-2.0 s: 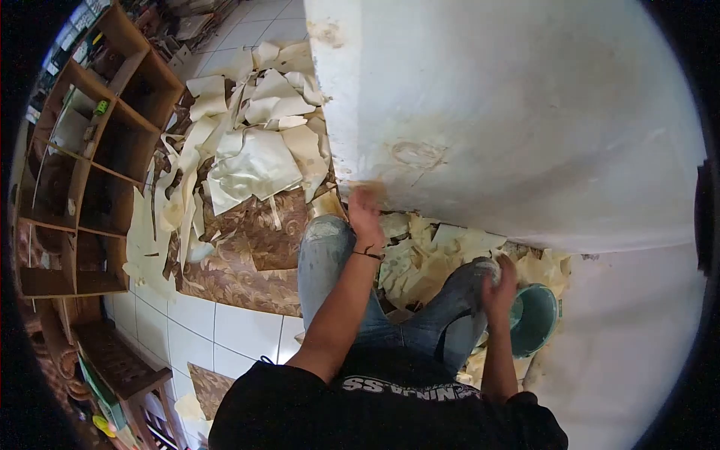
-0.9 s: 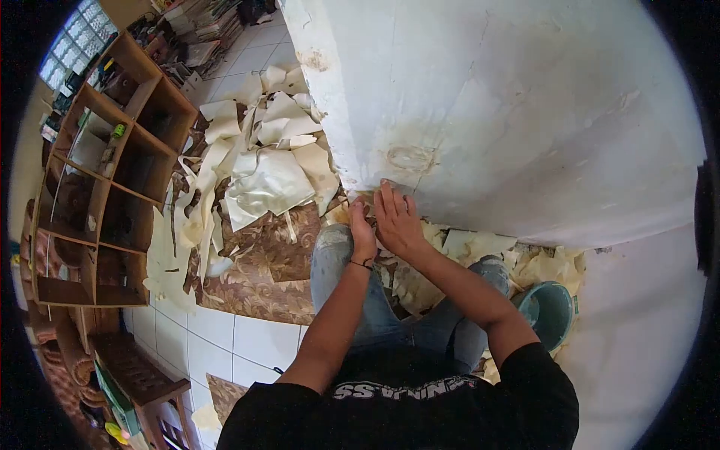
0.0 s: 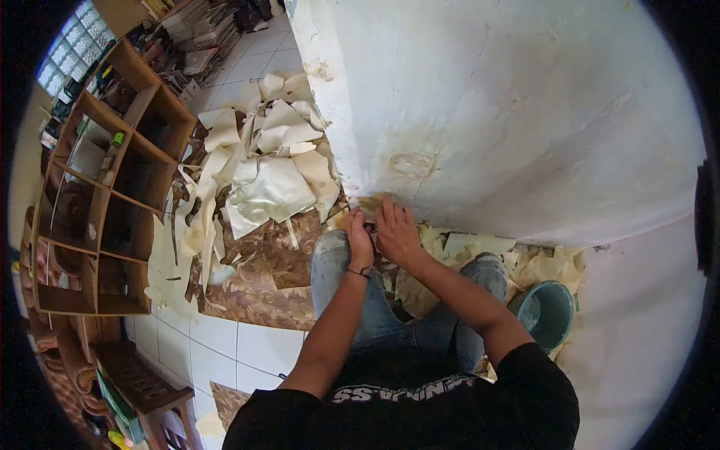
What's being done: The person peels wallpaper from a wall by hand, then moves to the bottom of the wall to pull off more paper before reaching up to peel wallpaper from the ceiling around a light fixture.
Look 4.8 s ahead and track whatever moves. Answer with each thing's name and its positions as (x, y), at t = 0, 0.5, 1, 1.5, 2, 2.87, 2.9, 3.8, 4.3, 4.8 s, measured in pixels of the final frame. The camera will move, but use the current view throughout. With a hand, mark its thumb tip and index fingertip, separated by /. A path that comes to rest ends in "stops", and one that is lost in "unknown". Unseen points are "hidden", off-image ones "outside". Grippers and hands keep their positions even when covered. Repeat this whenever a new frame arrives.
narrow beige wallpaper scrap: (372, 202) (372, 202) (372, 202) (372, 202) (372, 202) (372, 202) (372, 202) (387, 191) (385, 204) (391, 214)
left hand: (357, 213)/(359, 205) (377, 200)/(379, 201) (385, 190)/(386, 198) (383, 188)/(385, 195) (380, 196)/(384, 203) (382, 192)/(385, 198) (382, 192)/(386, 198) (382, 194)/(385, 199) (376, 213)/(378, 219) (371, 225)/(373, 231)
right hand: (381, 227)/(381, 206) (385, 239)/(385, 217) (397, 261)/(396, 250) (397, 264)/(399, 254) (398, 257)/(401, 250) (403, 259)/(406, 253) (403, 259)/(406, 253) (403, 262)/(406, 255) (389, 210)/(386, 212) (384, 225)/(386, 232)

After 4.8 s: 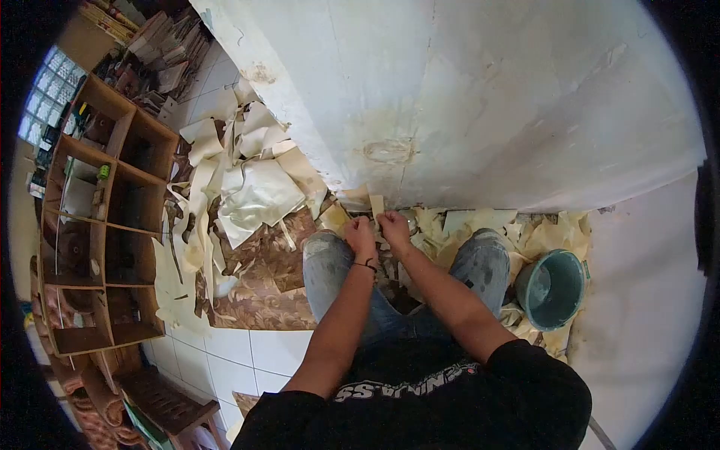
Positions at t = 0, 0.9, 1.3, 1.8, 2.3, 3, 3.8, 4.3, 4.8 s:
left hand: (363, 216)/(366, 221) (351, 204)/(357, 206) (353, 202)/(360, 201) (356, 204)/(360, 204) (356, 201)/(360, 202) (365, 184)/(363, 190) (355, 200)/(355, 204) (348, 210)/(353, 215) (362, 217)/(363, 225)
right hand: (376, 214)/(379, 221) (389, 209)/(388, 208) (393, 201)/(391, 199) (395, 203)/(391, 203) (389, 198)/(386, 201) (388, 235)/(391, 232) (382, 226)/(385, 222) (359, 193)/(357, 202) (366, 225)/(363, 231)

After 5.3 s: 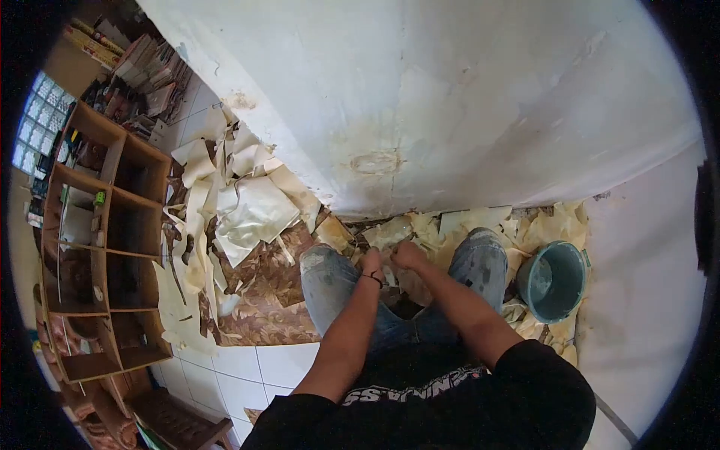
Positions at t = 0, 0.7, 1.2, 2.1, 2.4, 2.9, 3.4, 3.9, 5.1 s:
left hand: (377, 249)/(378, 255) (393, 178)/(364, 149) (306, 49)/outside unknown
right hand: (390, 259)/(399, 264) (416, 215)/(415, 195) (447, 223)/(441, 208) (515, 287)/(517, 286) (517, 283)/(519, 282) (534, 284)/(537, 283) unknown

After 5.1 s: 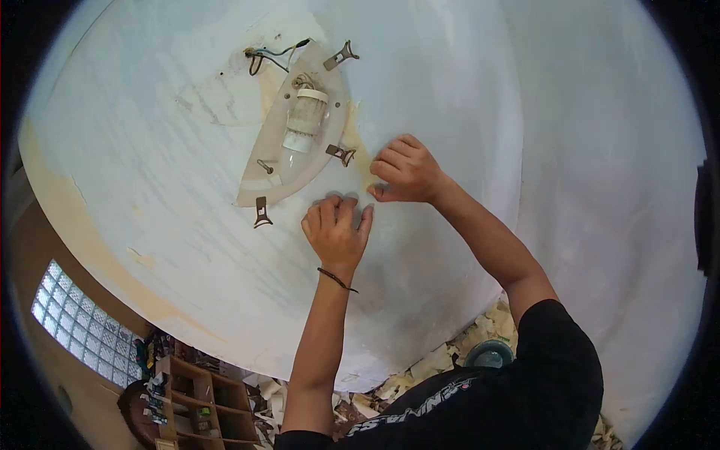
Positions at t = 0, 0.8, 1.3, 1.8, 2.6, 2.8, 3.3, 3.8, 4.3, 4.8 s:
left hand: (367, 210)/(355, 200) (372, 194)/(357, 189) (336, 212)/(292, 207) (308, 198)/(248, 169) (277, 182)/(224, 139) (277, 181)/(222, 141) (280, 179)/(220, 137) (283, 180)/(225, 139) stops
right hand: (374, 187)/(381, 172) (386, 165)/(386, 162) (369, 136)/(359, 104) (360, 116)/(353, 105) (383, 135)/(368, 123) (389, 133)/(380, 126) (394, 127)/(385, 123) (386, 126)/(376, 123) (386, 128)/(376, 123) (382, 132)/(373, 128)

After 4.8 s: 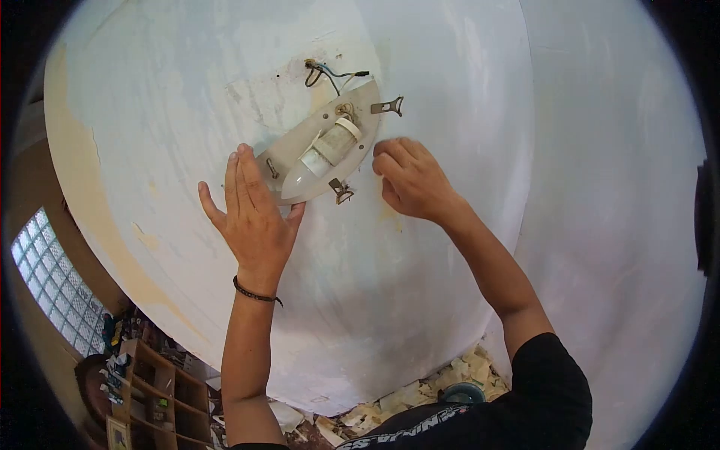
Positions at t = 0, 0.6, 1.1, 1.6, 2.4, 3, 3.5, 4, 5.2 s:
long yellowish wallpaper strip: (387, 207) (387, 207) (387, 207) (387, 207) (376, 185) (377, 188) (374, 194) (385, 210) (406, 276)
left hand: (295, 199)/(249, 146) (296, 201)/(251, 148) (300, 200)/(256, 149) (301, 199)/(255, 149) (305, 200)/(256, 153) (305, 201)/(258, 154) (308, 201)/(260, 155) (312, 205)/(269, 162) (400, 292)/(401, 283)
right hand: (395, 170)/(388, 166) (398, 169)/(402, 154) (401, 163)/(401, 147) (399, 174)/(397, 156) (392, 179)/(391, 177) (388, 178)/(392, 164) (379, 178)/(382, 170) (400, 233)/(401, 233) (396, 240)/(398, 229)

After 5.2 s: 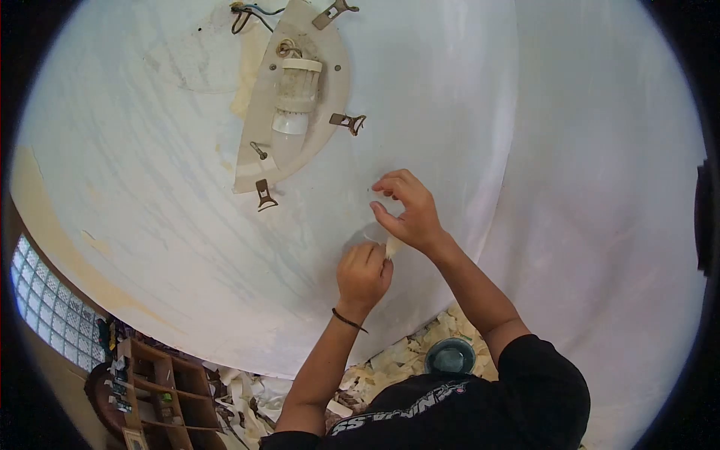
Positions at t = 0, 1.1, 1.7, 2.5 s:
left hand: (385, 262)/(385, 252) (373, 355)/(365, 332) (364, 247)/(352, 205) (364, 295)/(353, 278)
right hand: (376, 205)/(379, 193) (360, 220)/(353, 213) (373, 196)/(372, 190) (342, 225)/(342, 201)

